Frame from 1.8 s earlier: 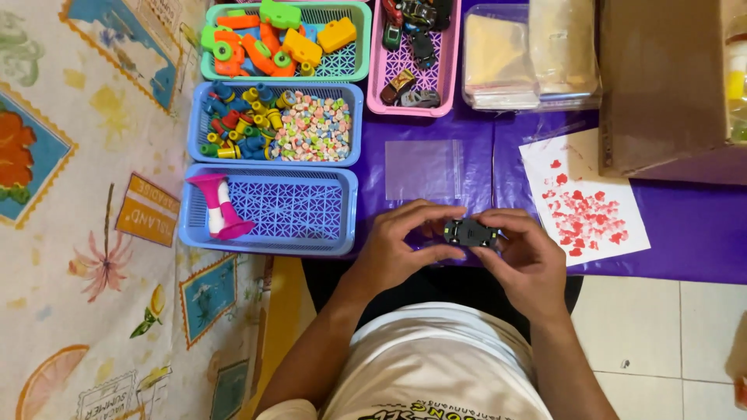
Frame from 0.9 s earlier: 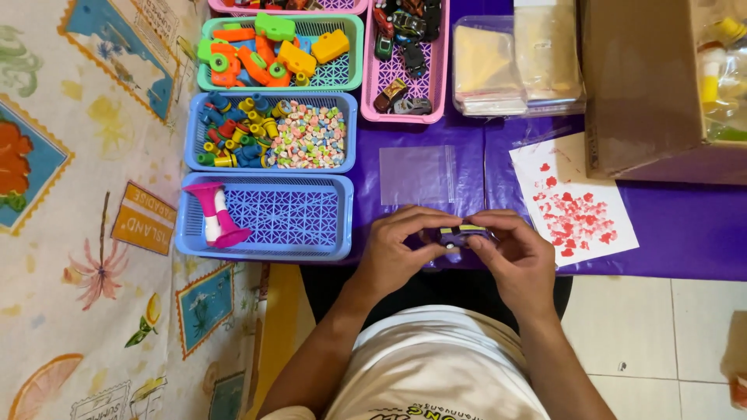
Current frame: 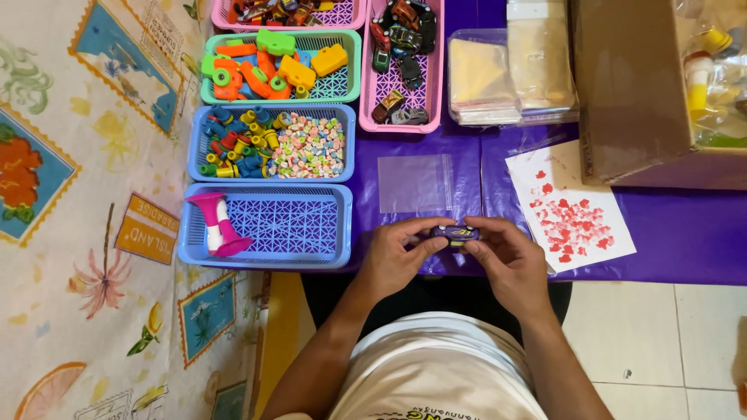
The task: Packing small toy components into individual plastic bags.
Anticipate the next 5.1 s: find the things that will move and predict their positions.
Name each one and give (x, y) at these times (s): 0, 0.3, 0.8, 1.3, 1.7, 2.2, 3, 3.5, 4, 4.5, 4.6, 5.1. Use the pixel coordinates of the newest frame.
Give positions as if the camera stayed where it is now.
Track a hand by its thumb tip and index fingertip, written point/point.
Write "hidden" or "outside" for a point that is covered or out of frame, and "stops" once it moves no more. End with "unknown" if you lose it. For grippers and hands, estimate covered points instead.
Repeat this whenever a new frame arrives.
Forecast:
purple toy car with yellow stripe: (455, 233) (468, 225) (487, 218) (484, 215) (474, 206) (463, 208) (444, 204) (439, 196) (429, 194) (437, 207) (445, 205) (463, 214)
small clear plastic bag: (416, 183) (416, 183) (416, 183) (421, 183) (425, 187) (430, 188) (432, 191) (433, 191) (426, 191) (431, 198) (436, 197) (458, 210)
left hand: (450, 239)/(452, 219) (442, 222)/(442, 206) (438, 200)/(429, 183) (434, 201)/(430, 195) (441, 202)/(437, 196) (447, 210)/(448, 202) (446, 211)/(445, 203) (445, 217)/(445, 209) (439, 215)/(438, 209) (440, 214)/(439, 208) (443, 218)/(441, 208) (456, 221)/(454, 200)
right hand: (470, 243)/(472, 217) (481, 236)/(486, 218) (505, 224)/(502, 204) (496, 224)/(499, 195) (485, 211)/(487, 197) (473, 202)/(472, 191) (453, 217)/(458, 210) (448, 221)/(452, 214) (461, 221)/(438, 218) (454, 208)/(453, 202) (459, 205)/(461, 202) (490, 209)/(492, 202)

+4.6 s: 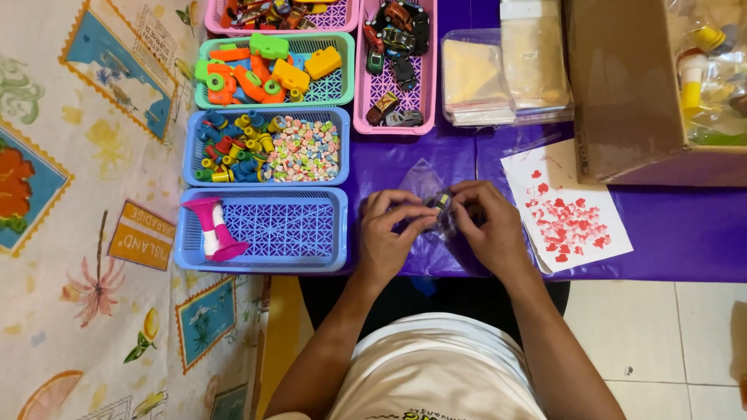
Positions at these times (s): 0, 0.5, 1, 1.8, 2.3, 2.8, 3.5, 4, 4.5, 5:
purple toy car with yellow stripe: (439, 207) (457, 215) (454, 225) (458, 238) (463, 230) (468, 229) (461, 227) (454, 225) stops
small clear plastic bag: (428, 199) (450, 211) (453, 215) (453, 223) (458, 229) (465, 238) (461, 246) stops
left hand: (437, 219)/(435, 210) (451, 222)/(448, 201) (445, 218)/(447, 205) (447, 222)/(456, 215) (455, 239)/(445, 205) (464, 242)/(466, 209) (458, 255)/(453, 210) (456, 247)/(455, 209) (461, 242)/(458, 215) (467, 246)/(459, 217)
right hand: (454, 206)/(456, 202) (484, 209)/(486, 203) (482, 241)/(470, 206) (466, 253)/(452, 222) (465, 249)/(474, 233) (467, 242)/(473, 207) (466, 241)/(476, 202) (470, 237)/(473, 218) (467, 233)/(477, 205) (466, 236)/(470, 216)

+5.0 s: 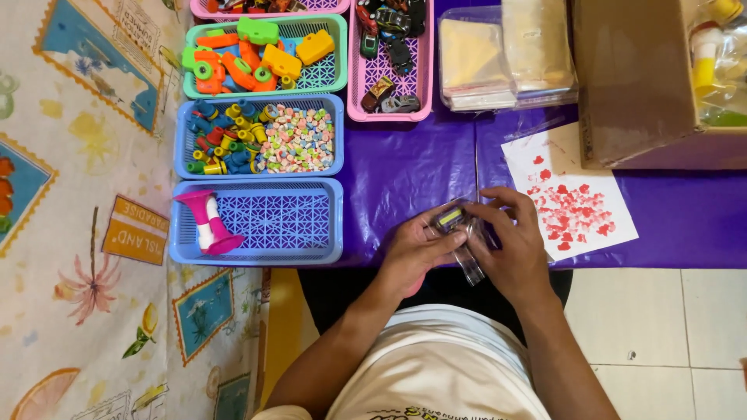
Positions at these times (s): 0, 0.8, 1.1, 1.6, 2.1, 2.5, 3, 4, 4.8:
purple toy car with yellow stripe: (451, 218) (453, 212) (434, 202) (428, 198) (437, 218) (431, 208) (447, 225) (434, 235) (434, 253)
small clear plastic bag: (459, 238) (461, 236) (449, 219) (442, 213) (459, 220) (445, 208) (450, 210) (442, 218) (438, 229)
left hand: (465, 235)/(458, 205) (456, 226)/(454, 206) (440, 213)/(443, 197) (422, 202)/(436, 190) (441, 232)/(437, 203) (436, 218)/(426, 187) (426, 213)/(425, 203) (417, 214)/(420, 208) (414, 215)/(414, 212)
right hand: (464, 225)/(468, 205) (464, 220)/(475, 198) (470, 234)/(477, 196) (468, 222)/(472, 214) (489, 206)/(490, 180) (460, 223)/(470, 198) (479, 215)/(475, 215) (460, 237)/(466, 207) (462, 237)/(464, 230)

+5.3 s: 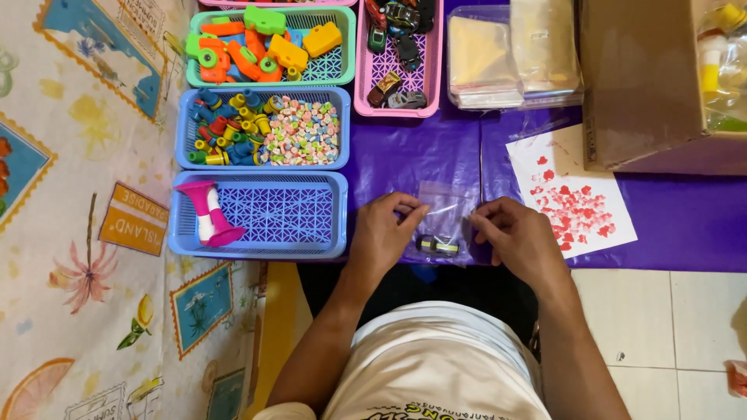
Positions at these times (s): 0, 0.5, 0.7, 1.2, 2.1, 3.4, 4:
purple toy car with yellow stripe: (438, 245) (431, 242) (433, 240) (434, 238) (445, 239) (432, 222) (433, 216)
small clear plastic bag: (444, 223) (439, 222) (441, 221) (441, 224) (445, 231) (438, 208) (437, 203)
left hand: (426, 210)/(420, 204) (420, 203)/(415, 204) (422, 201)/(416, 204) (420, 197)/(419, 189) (445, 218)/(450, 205) (414, 195)/(417, 186) (417, 185)/(417, 177)
right hand: (472, 220)/(476, 219) (473, 201)/(479, 184) (476, 200)/(482, 184) (480, 206)/(485, 187) (453, 209)/(450, 205) (576, 181)/(574, 193) (553, 149)/(554, 117)

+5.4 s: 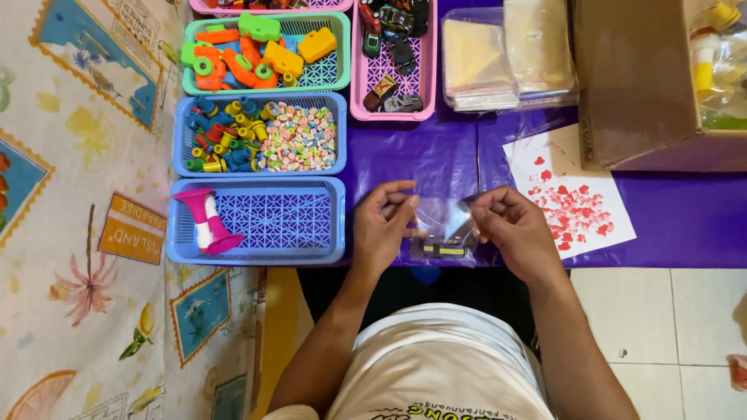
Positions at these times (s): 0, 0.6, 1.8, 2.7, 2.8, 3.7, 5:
left hand: (416, 200)/(412, 185) (429, 209)/(423, 186) (425, 203)/(427, 188) (422, 202)/(430, 190) (422, 202)/(429, 191) (429, 199)/(431, 190) (441, 212)/(429, 178)

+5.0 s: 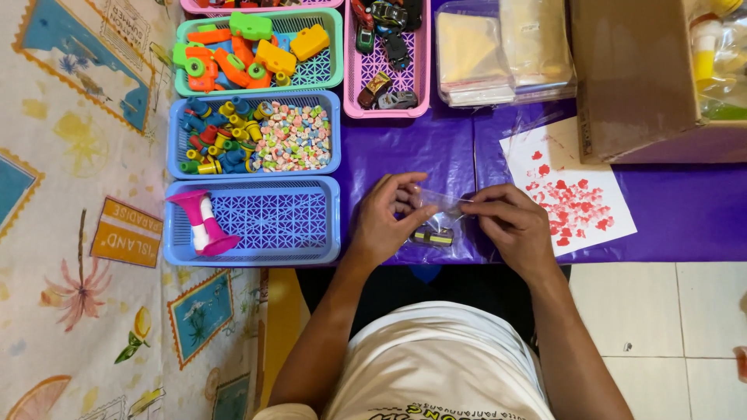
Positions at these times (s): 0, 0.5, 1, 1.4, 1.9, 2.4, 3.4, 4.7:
purple toy car with yellow stripe: (432, 236) (433, 236) (430, 234) (432, 234) (433, 234) (440, 235) (440, 235) (439, 212)
small clear plastic bag: (438, 223) (438, 225) (437, 222) (438, 221) (438, 224) (440, 225) (442, 224) (443, 208)
left hand: (435, 209)/(423, 175) (433, 204)/(424, 170) (431, 204)/(424, 175) (432, 205)/(424, 175) (441, 211)/(435, 178) (453, 218)/(448, 186) (439, 209)/(429, 174) (435, 194)/(425, 165)
right hand: (477, 210)/(463, 208) (479, 209)/(465, 207) (469, 215)/(475, 177) (452, 213)/(460, 191) (459, 208)/(465, 192) (448, 224)/(454, 195) (459, 213)/(463, 192) (468, 198)/(467, 181)

